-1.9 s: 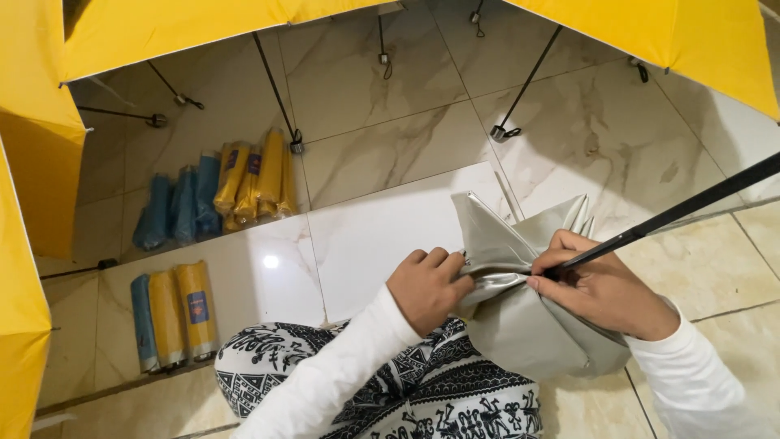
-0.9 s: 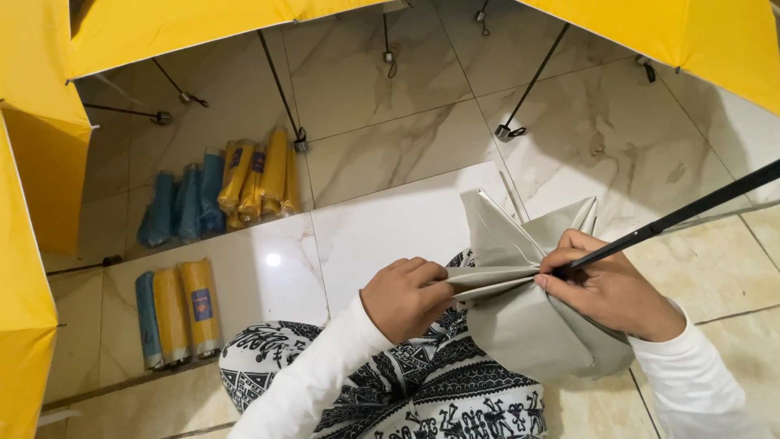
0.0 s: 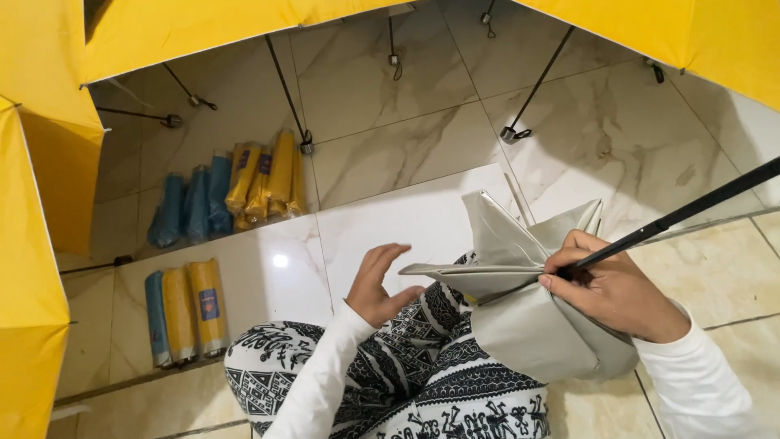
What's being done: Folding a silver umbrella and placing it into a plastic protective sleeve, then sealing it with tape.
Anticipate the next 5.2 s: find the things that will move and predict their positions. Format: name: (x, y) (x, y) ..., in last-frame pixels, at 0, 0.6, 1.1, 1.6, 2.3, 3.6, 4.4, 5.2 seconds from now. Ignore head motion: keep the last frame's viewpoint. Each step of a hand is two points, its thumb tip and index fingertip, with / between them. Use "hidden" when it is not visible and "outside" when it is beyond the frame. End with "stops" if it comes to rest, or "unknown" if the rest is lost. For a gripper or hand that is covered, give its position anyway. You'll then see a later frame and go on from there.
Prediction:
silver and yellow folding umbrella: (536, 283) (534, 285) (531, 285) (533, 286) (535, 288) (439, 186) (424, 210) (374, 227)
left hand: (424, 291)/(411, 248) (455, 273)/(456, 274) (437, 275)/(442, 271) (432, 280)/(441, 255) (393, 271)/(394, 268) (378, 236)/(387, 243) (399, 255)/(408, 251) (351, 279)/(359, 254)
right hand: (543, 280)/(544, 279) (540, 282)/(542, 284) (539, 282)/(541, 282) (541, 284)/(542, 284) (546, 284)/(547, 287) (396, 242)/(396, 244) (377, 295)/(373, 284) (393, 217)/(375, 154)

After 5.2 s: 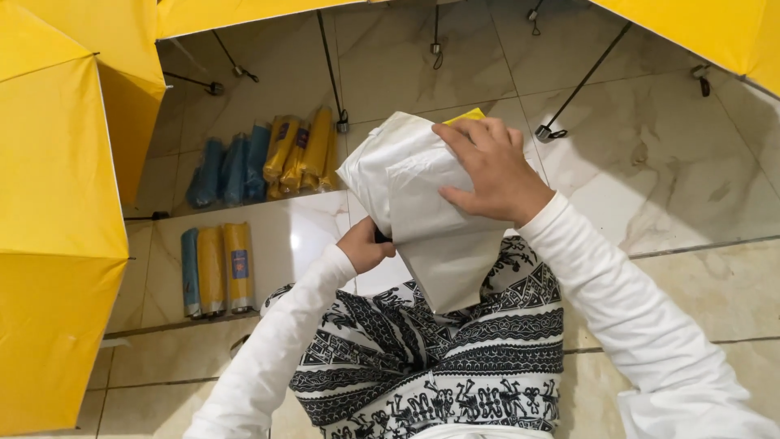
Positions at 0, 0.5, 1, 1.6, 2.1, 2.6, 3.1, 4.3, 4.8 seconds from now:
silver and yellow folding umbrella: (420, 201) (421, 210) (426, 218) (428, 233) (431, 241) (426, 253) (430, 260) (434, 256) (438, 270)
left hand: (390, 250)/(399, 227) (385, 251)/(387, 229) (380, 253)/(379, 232) (378, 262)/(368, 236) (375, 265)/(379, 198) (384, 274)/(407, 227) (390, 280)/(383, 240) (395, 283)/(389, 264) (393, 289)/(391, 275)
right hand: (443, 191)/(435, 130) (455, 232)/(455, 178) (488, 246)/(485, 211) (473, 254)/(469, 192) (479, 264)/(478, 202) (436, 275)/(420, 219) (459, 244)/(438, 234) (426, 282)/(425, 224) (424, 244)/(420, 238)

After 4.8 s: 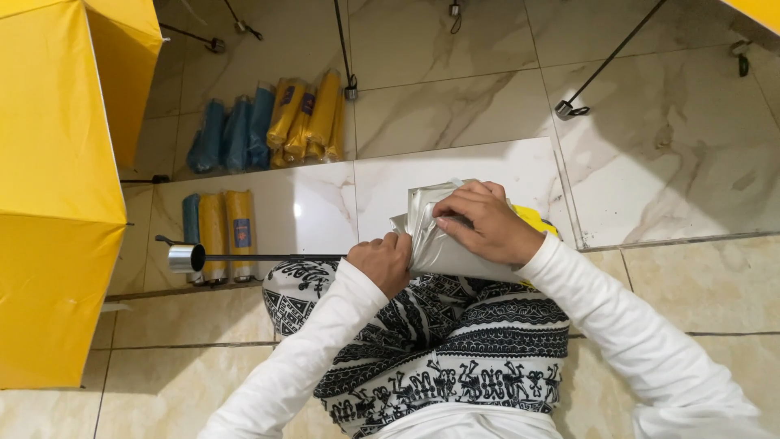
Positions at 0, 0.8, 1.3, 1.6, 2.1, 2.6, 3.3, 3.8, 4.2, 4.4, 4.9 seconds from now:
silver and yellow folding umbrella: (451, 250) (467, 271) (465, 270) (472, 265) (468, 268) (470, 277) (467, 275) (463, 268) (448, 253) (451, 243) (453, 238)
left hand: (402, 268)/(400, 253) (409, 290)/(407, 273) (440, 280)/(404, 274) (440, 281)/(402, 272) (440, 283)/(401, 273) (445, 292)/(404, 279) (441, 291)/(402, 278) (432, 282)/(397, 276) (425, 268)/(394, 273) (431, 261)/(401, 264) (441, 293)/(426, 198)
right hand: (438, 222)/(434, 216) (438, 253)/(447, 247) (442, 243)/(430, 231) (452, 234)/(449, 229) (452, 239)/(439, 232) (442, 250)/(444, 257) (429, 243)/(438, 247) (444, 231)/(460, 233) (441, 276)/(448, 229) (458, 259)/(440, 231) (454, 239)/(445, 235)

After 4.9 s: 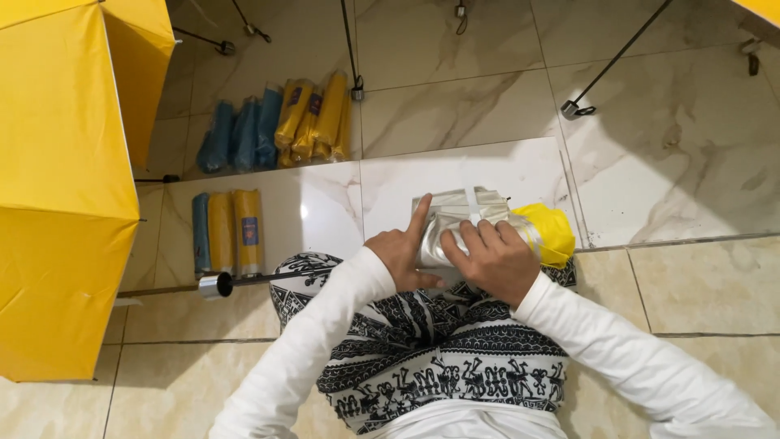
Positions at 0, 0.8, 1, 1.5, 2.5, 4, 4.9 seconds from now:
silver and yellow folding umbrella: (457, 234) (455, 248) (457, 255) (454, 257) (462, 257) (460, 262) (470, 294)
left hand: (445, 289)/(431, 195) (424, 274)/(429, 223) (425, 280)/(435, 229) (412, 272)/(436, 240) (428, 269)/(436, 238) (438, 256)/(433, 235) (423, 271)/(431, 255)
right hand: (458, 235)/(449, 231) (456, 244)/(458, 217) (449, 241)/(461, 233) (447, 243)/(450, 213) (457, 265)/(442, 235) (459, 262)/(450, 244) (457, 270)/(431, 274)

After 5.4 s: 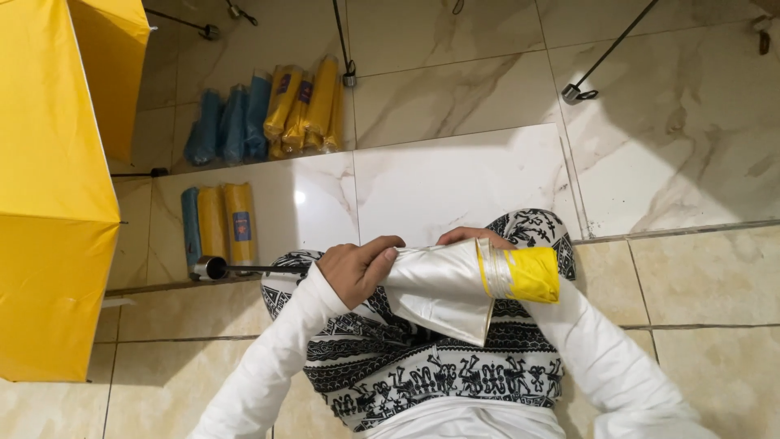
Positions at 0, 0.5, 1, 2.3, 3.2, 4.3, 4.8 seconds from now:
silver and yellow folding umbrella: (453, 278) (433, 244) (430, 234) (471, 265) (529, 272) (537, 273) (536, 276)
left hand: (389, 253)/(403, 243) (374, 237)/(382, 225) (393, 242)/(385, 219) (457, 291)/(449, 242) (509, 296)/(522, 260) (518, 265)/(520, 257) (519, 265)/(521, 256)
right hand: (458, 255)/(441, 240) (438, 262)/(432, 258) (437, 278)/(437, 274) (491, 266)/(485, 261) (532, 281)/(531, 280) (545, 280)/(539, 278) (539, 276)/(537, 274)

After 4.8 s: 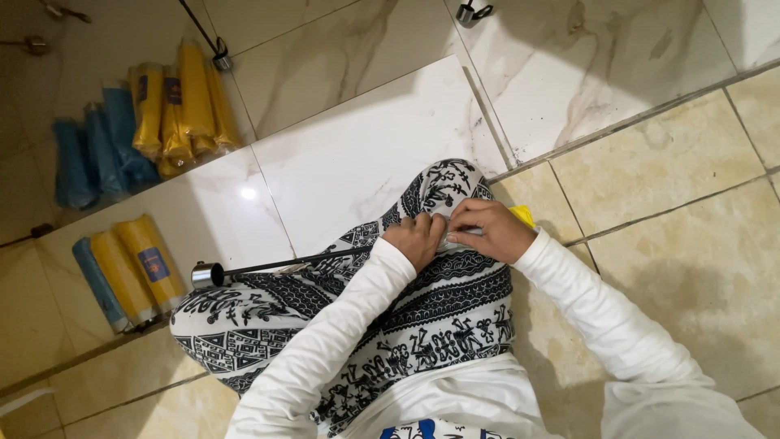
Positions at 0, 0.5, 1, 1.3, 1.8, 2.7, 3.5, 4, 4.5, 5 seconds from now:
left hand: (433, 229)/(433, 218) (433, 229)/(432, 219) (439, 269)/(438, 233) (429, 267)/(422, 235) (415, 252)/(417, 238) (418, 245)/(416, 244) (420, 240)/(416, 242) stops
right hand: (451, 236)/(449, 235) (453, 231)/(454, 230) (464, 236)/(465, 215) (464, 220)/(465, 215) (480, 240)/(478, 231) (479, 237)/(478, 235) (473, 235)/(475, 233) stops

